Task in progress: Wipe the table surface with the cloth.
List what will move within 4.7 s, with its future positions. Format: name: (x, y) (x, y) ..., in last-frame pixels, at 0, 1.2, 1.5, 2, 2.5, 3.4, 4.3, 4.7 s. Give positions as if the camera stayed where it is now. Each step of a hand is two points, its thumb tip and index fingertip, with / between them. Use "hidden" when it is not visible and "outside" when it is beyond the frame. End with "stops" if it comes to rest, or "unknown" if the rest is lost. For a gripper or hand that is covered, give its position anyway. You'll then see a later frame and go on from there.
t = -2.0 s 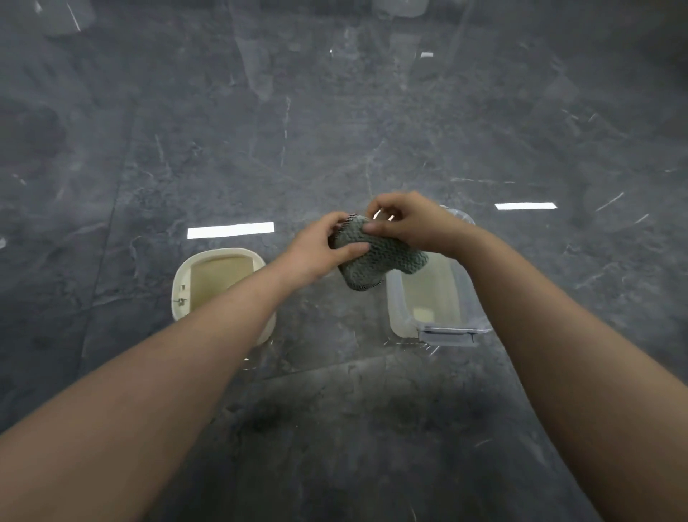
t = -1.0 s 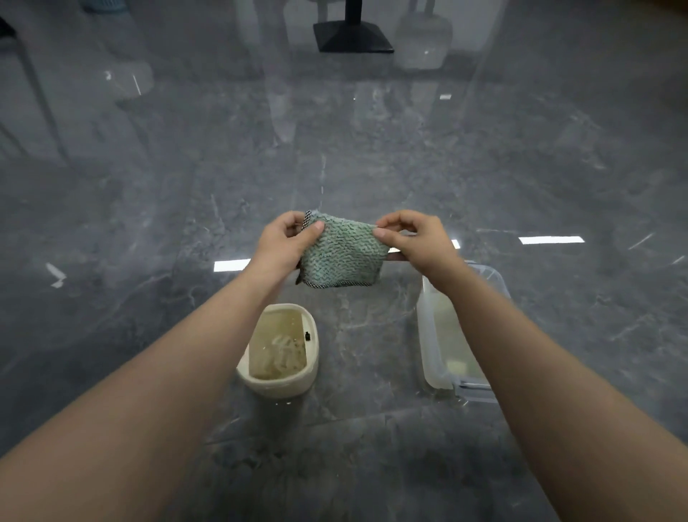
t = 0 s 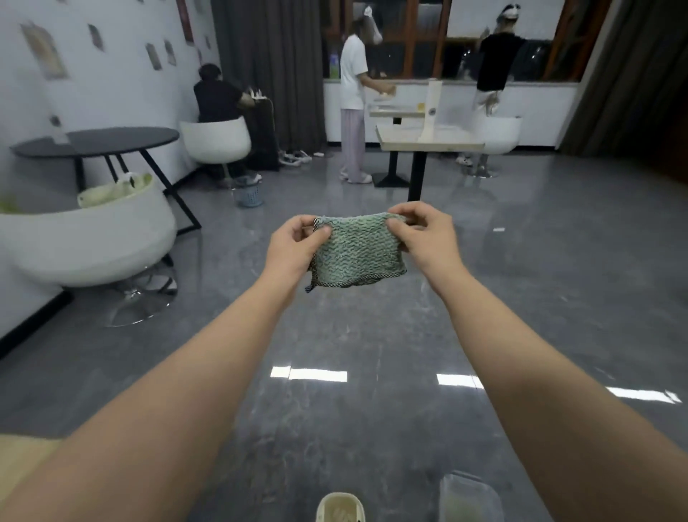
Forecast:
green knitted cloth: (357, 251) hidden hidden hidden outside outside outside outside

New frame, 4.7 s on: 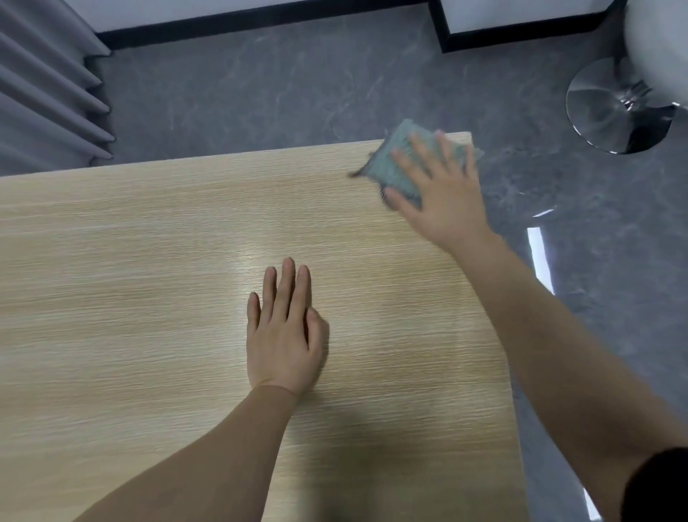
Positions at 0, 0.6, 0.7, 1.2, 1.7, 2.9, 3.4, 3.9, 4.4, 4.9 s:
green knitted cloth: (414, 165) (377, 271) (406, 212) (386, 292) (432, 181) (408, 318) (398, 323) (448, 232) (411, 396) (439, 341)
left hand: (309, 309)/(299, 263) (309, 310)/(299, 265) (308, 309)/(299, 264) (309, 309)/(298, 264) (309, 310)/(300, 264) (308, 310)/(301, 264) (307, 310)/(299, 265) (307, 309)/(300, 265) (316, 321)/(308, 280) (345, 424)/(337, 373)
right hand: (387, 189)/(395, 150) (363, 308)/(352, 263) (382, 243)/(382, 199) (364, 328)/(358, 280) (403, 208)/(418, 167) (391, 354)/(385, 302) (374, 355)/(375, 305) (423, 260)/(439, 217) (394, 432)/(392, 376) (417, 372)/(427, 323)

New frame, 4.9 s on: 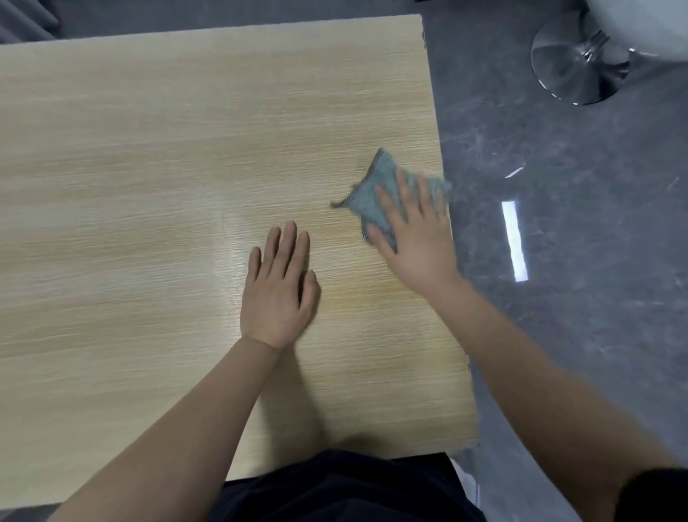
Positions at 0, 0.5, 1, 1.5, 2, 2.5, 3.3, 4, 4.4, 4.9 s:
green knitted cloth: (391, 198) (397, 184) (377, 300) (409, 189) (379, 329) (385, 333) (408, 361) (429, 334) (426, 385) (432, 396)
left hand: (308, 272)/(300, 232) (307, 271)/(301, 230) (307, 271)/(300, 230) (308, 272)/(301, 231) (305, 298)/(301, 253) (295, 362)/(293, 316) (295, 365)/(293, 318) (290, 383)/(290, 334) (288, 382)/(290, 335) (284, 393)/(287, 344)
right hand: (372, 225)/(382, 186) (378, 209)/(389, 169) (359, 331)/(359, 284) (389, 216)/(405, 175) (362, 360)/(361, 312) (361, 360)/(373, 314) (382, 386)/(402, 339) (406, 356)/(430, 314) (406, 407)/(429, 360) (410, 420)/(437, 375)

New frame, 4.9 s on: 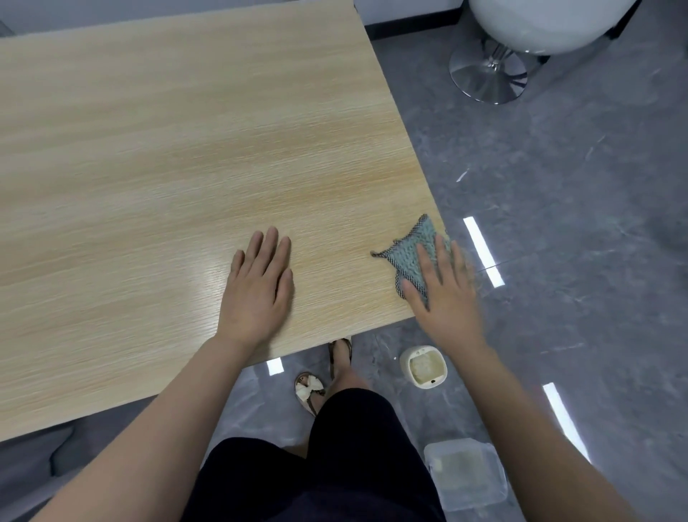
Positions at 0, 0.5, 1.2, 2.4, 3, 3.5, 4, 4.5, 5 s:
green knitted cloth: (420, 257) (410, 215) (300, 267) (291, 263) (301, 189) (268, 289) (296, 142) (261, 205) (259, 180)
left hand: (287, 269)/(283, 234) (285, 271)/(283, 237) (217, 306)/(214, 267) (217, 304)/(217, 267) (217, 304)/(216, 267) (217, 303)/(212, 255) (211, 220)/(207, 192) stops
right hand: (405, 281)/(420, 243) (393, 234)/(409, 201) (280, 297)/(281, 250) (274, 294)/(278, 251) (280, 212)/(289, 175) (252, 320)/(244, 280) (276, 164)/(286, 131) (259, 228)/(247, 200) (255, 203)/(248, 179)

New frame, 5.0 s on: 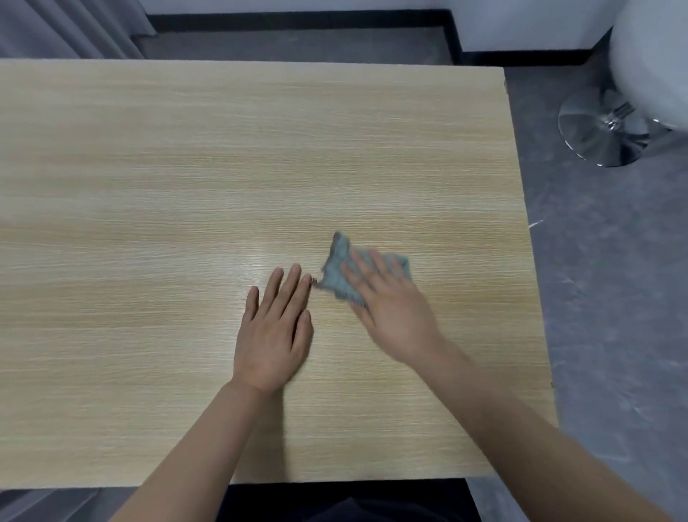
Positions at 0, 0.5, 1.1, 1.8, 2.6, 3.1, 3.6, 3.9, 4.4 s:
green knitted cloth: (360, 271) (401, 184) (361, 229) (353, 217) (368, 130) (380, 106) (352, 149) (397, 71) (337, 115)
left hand: (303, 310)/(302, 272) (302, 265)/(300, 228) (303, 236)/(300, 202) (303, 234)/(302, 207) (304, 141)/(299, 110) (304, 140)/(299, 107) (305, 139)/(299, 108) stops
right hand: (352, 298)/(348, 264) (394, 204)/(400, 172) (367, 249)/(355, 222) (353, 237)/(337, 207) (364, 149)/(363, 114) (383, 123)/(381, 90) (358, 166)/(345, 131) (387, 83)/(399, 60) (341, 132)/(332, 98)

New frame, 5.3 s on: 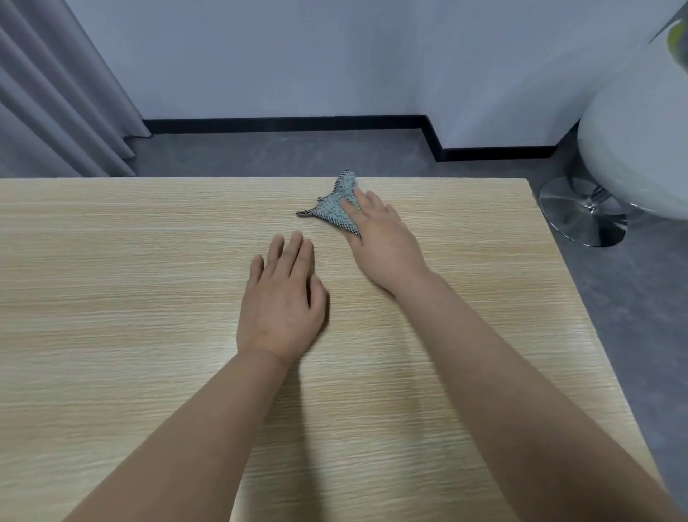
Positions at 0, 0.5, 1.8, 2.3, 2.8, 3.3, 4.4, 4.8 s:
green knitted cloth: (346, 208) (355, 228) (302, 199) (319, 180) (278, 290) (306, 203) (277, 344) (312, 281)
left hand: (314, 270)/(307, 230) (247, 268)/(241, 222) (226, 267)/(226, 217) (225, 268)/(226, 219) (227, 267)/(228, 220) (230, 268)/(227, 223) (209, 345)/(217, 288) (212, 345)/(218, 289)
right hand: (346, 226)/(344, 191) (351, 248)/(355, 210) (287, 215)/(297, 188) (316, 188)/(323, 167) (279, 315)/(273, 283) (305, 218)/(308, 193) (277, 371)/(278, 331) (315, 300)/(317, 265)

